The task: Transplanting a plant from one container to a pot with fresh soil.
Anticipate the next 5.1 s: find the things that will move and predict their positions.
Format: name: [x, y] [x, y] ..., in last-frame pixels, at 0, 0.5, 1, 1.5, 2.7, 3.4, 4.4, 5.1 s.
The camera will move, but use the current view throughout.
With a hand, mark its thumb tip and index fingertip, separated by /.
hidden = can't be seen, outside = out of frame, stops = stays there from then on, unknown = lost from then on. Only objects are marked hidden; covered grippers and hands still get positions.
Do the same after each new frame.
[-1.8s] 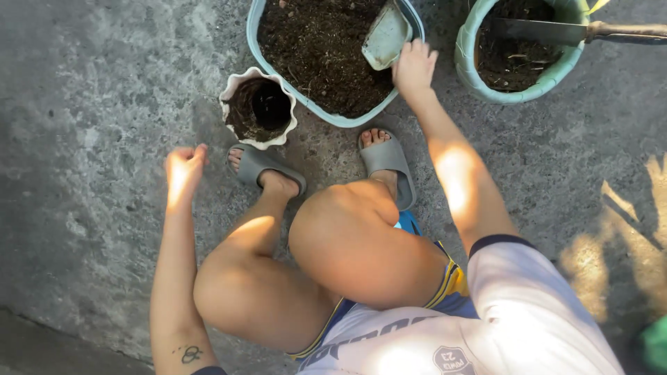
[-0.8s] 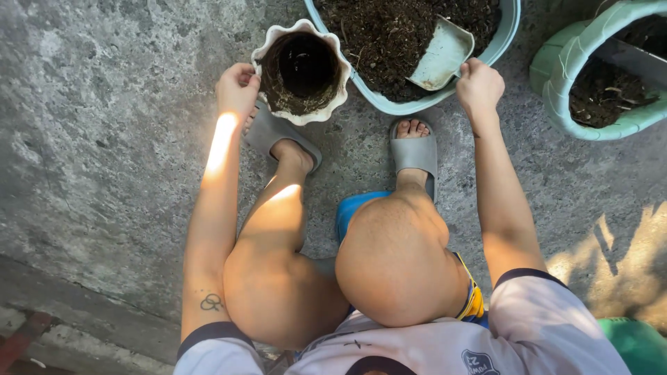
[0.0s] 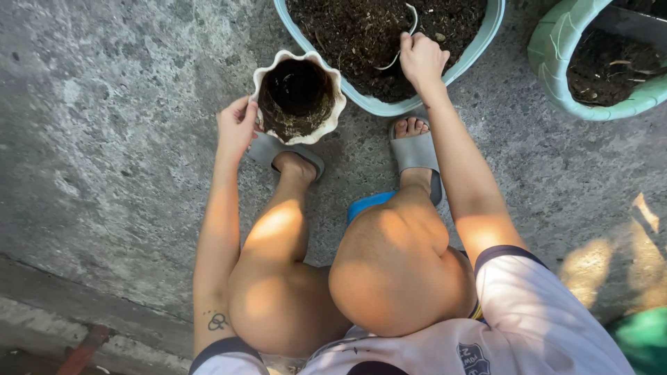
white scalloped flower pot: [298, 98] [271, 83] [307, 46] [348, 50] [353, 71] [358, 76] [371, 71] [371, 71]
pale green plastic scoop: [396, 40] [420, 46] [457, 55] [457, 56] [392, 65] [389, 68] [401, 55] [475, 65]
left hand: [254, 101]/[258, 98] [224, 103]/[231, 100] [251, 59]/[262, 60] [302, 62]/[310, 66] [316, 76]/[317, 68] [345, 94]/[350, 84] [320, 73]/[314, 72] [314, 79]/[310, 80]
right hand: [408, 34]/[411, 46] [440, 46]/[440, 58] [485, 59]/[487, 75] [494, 58]/[501, 78] [426, 61]/[438, 75] [422, 64]/[433, 79] [415, 70]/[428, 77] [516, 76]/[523, 84]

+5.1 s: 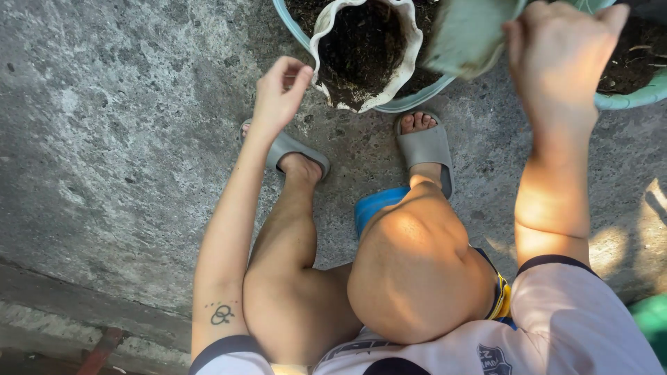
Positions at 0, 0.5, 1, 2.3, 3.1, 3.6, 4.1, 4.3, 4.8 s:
white scalloped flower pot: [366, 53] [358, 54] [360, 57] [334, 61] [335, 60] [329, 55] [321, 56] [320, 61] [291, 110]
pale green plastic scoop: [471, 36] [443, 23] [404, 6] [411, 34] [439, 33] [408, 48] [382, 25] [393, 31] outside
left hand: [307, 68]/[303, 70] [315, 82]/[303, 82] [318, 84]/[307, 55] [294, 70]/[296, 73] [288, 67]/[287, 76] [281, 70]/[287, 74] [276, 71]/[281, 67] [273, 75]/[279, 73] [257, 139]/[264, 139]
right hand: [515, 45]/[523, 52] [470, 23]/[475, 34] outside [452, 34]/[455, 39] [507, 11]/[504, 12] [422, 54]/[427, 64] [390, 30]/[395, 40] [412, 30]/[420, 40] [364, 87]/[366, 74]

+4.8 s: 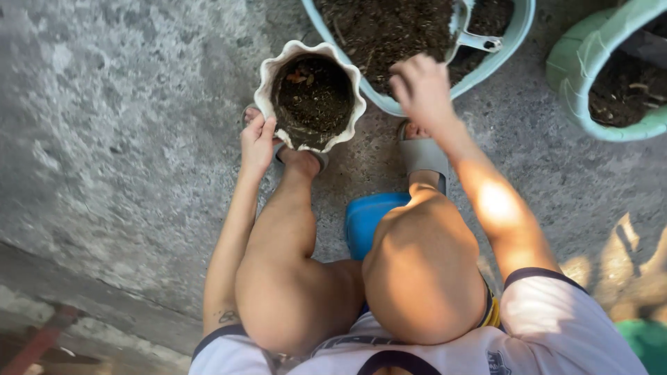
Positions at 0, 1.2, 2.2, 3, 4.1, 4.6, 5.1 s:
white scalloped flower pot: [310, 96] [359, 102] stops
leafy green plant cutting: hidden outside outside [527, 10] [416, 57] [419, 44] [415, 56]
left hand: [272, 119]/[278, 121] [388, 100]/[398, 67] outside [379, 41]/[370, 15] [395, 39]/[381, 11] unknown
right hand: [394, 83]/[398, 71] outside outside [476, 44]/[481, 31] [410, 61]/[419, 51] [432, 3]/[440, 18] [426, 40]/[424, 27]

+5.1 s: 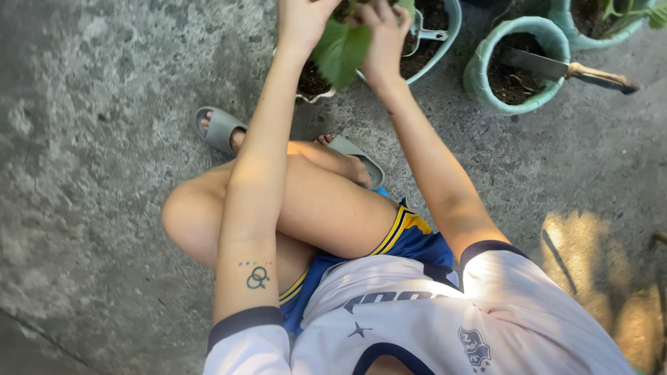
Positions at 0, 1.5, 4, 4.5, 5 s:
pale green plastic scoop: [415, 32] [415, 32] hidden hidden [380, 27]
leafy green plant cutting: [349, 29] [328, 13] [255, 53] [263, 51] [248, 58]
right hand: [355, 20]/[353, 9] [332, 19]/[324, 22] unknown

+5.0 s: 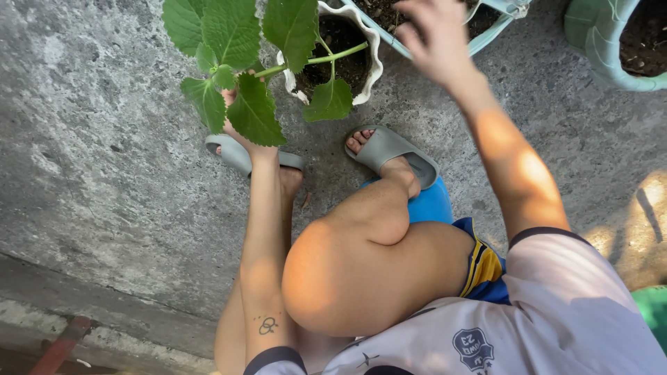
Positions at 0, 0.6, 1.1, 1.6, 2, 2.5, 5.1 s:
pale green plastic scoop: [474, 8] [474, 8] [468, 5] [463, 3] [460, 2] [428, 7] hidden
leafy green plant cutting: [266, 71] [268, 74] [263, 70] [335, 78] [345, 87] [347, 89] [338, 88]
left hand: [248, 85]/[245, 74] [259, 124]/[253, 114] [259, 105]/[241, 89] [314, 82]/[312, 70] [340, 99]/[339, 86] [345, 106]/[346, 91] [336, 106]/[336, 93]
right hand: [410, 29]/[409, 8] [358, 49]/[357, 46] unknown

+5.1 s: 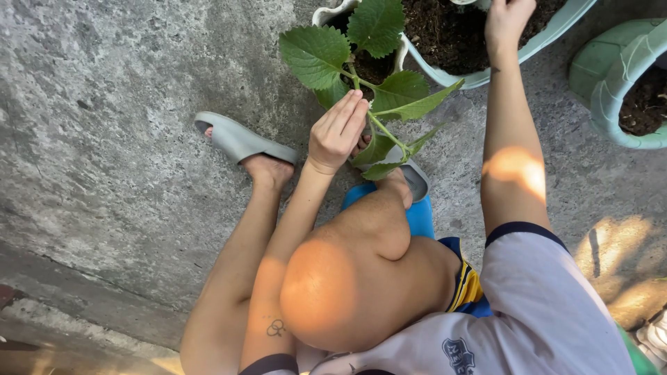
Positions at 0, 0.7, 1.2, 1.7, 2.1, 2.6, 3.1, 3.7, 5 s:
pale green plastic scoop: hidden [499, 11] [499, 25] [431, 32] [385, 34] [357, 21] [417, 22] [491, 23] [491, 23]
leafy green plant cutting: [365, 94] [366, 94] [367, 95] [368, 95] [366, 94] [362, 93] [365, 92] [366, 94] [391, 84]
left hand: [358, 111]/[362, 99] [358, 110]/[363, 97] [358, 110]/[363, 98] [363, 109]/[366, 96] [363, 108]/[366, 97] [359, 108]/[361, 97] [362, 108]/[364, 96] [361, 107]/[361, 94] [331, 99]/[328, 105]

